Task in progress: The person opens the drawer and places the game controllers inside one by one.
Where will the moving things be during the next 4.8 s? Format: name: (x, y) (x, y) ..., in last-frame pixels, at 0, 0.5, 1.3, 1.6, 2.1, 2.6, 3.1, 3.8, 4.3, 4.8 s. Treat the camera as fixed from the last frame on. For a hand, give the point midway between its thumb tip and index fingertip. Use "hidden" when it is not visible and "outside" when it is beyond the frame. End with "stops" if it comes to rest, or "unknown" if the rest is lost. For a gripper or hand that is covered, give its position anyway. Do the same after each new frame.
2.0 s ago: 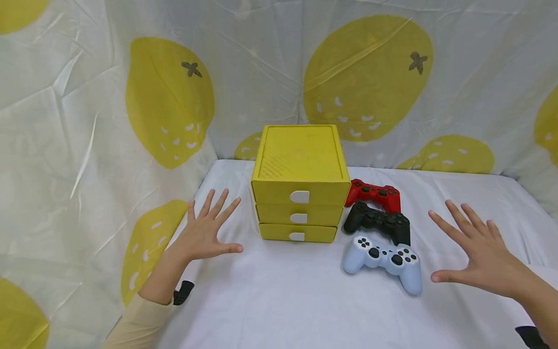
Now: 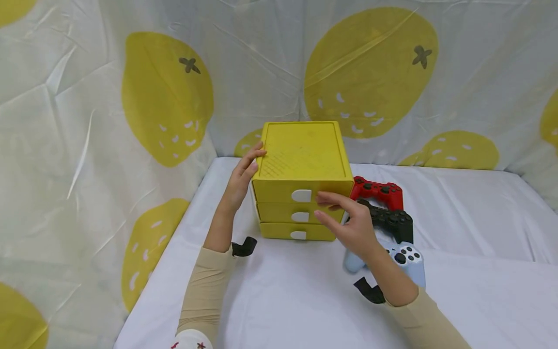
yellow drawer with white handle: (303, 192) (302, 192) (302, 201) (302, 205) (302, 211) (302, 216) (301, 220) stops
right hand: (324, 207) (315, 201) (313, 207) (314, 213) (315, 226) (314, 235) (315, 243) (325, 247) (391, 226) (409, 202)

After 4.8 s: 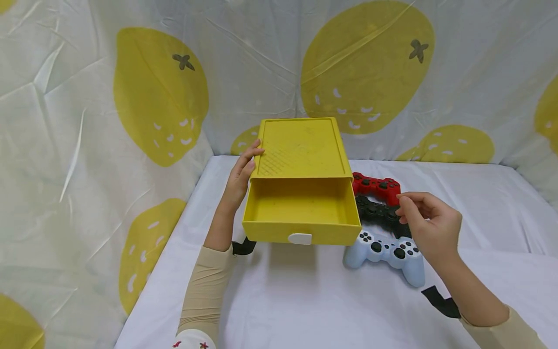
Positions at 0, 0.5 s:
right hand: (408, 198) (407, 182)

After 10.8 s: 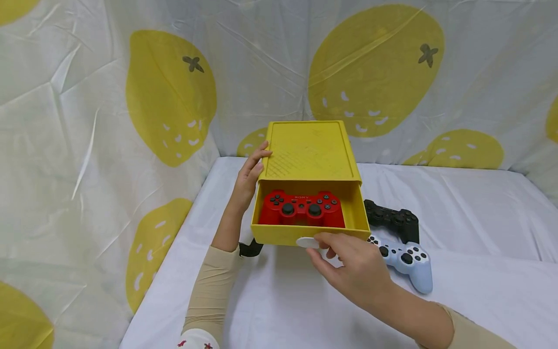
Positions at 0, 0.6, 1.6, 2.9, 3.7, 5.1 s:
yellow drawer with white handle: (310, 226) (310, 226) (311, 207) (310, 193) stops
right hand: (318, 249) (318, 246) (320, 219) (318, 198) (318, 198) (317, 219)

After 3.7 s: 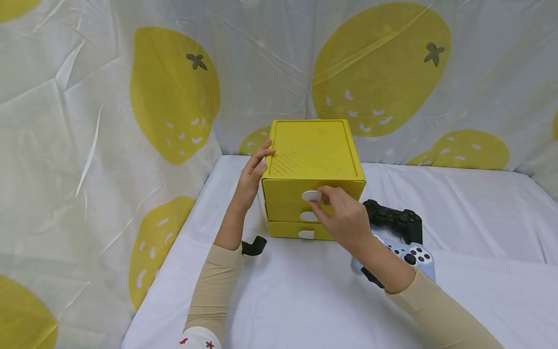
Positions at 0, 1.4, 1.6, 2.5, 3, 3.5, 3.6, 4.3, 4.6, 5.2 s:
yellow drawer with white handle: (310, 213) (310, 213) (309, 214) (311, 223) (311, 229) (311, 233) (311, 234) (312, 240) (312, 243) (312, 245)
right hand: (322, 198) (320, 218) (321, 219) (320, 233) (322, 242) (323, 252) (323, 253) (322, 264) (322, 267) (322, 273)

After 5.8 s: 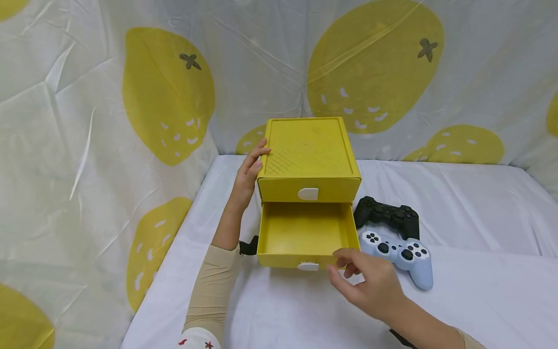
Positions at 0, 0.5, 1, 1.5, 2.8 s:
right hand: (339, 265) (388, 237) (412, 222) (425, 211) (413, 207)

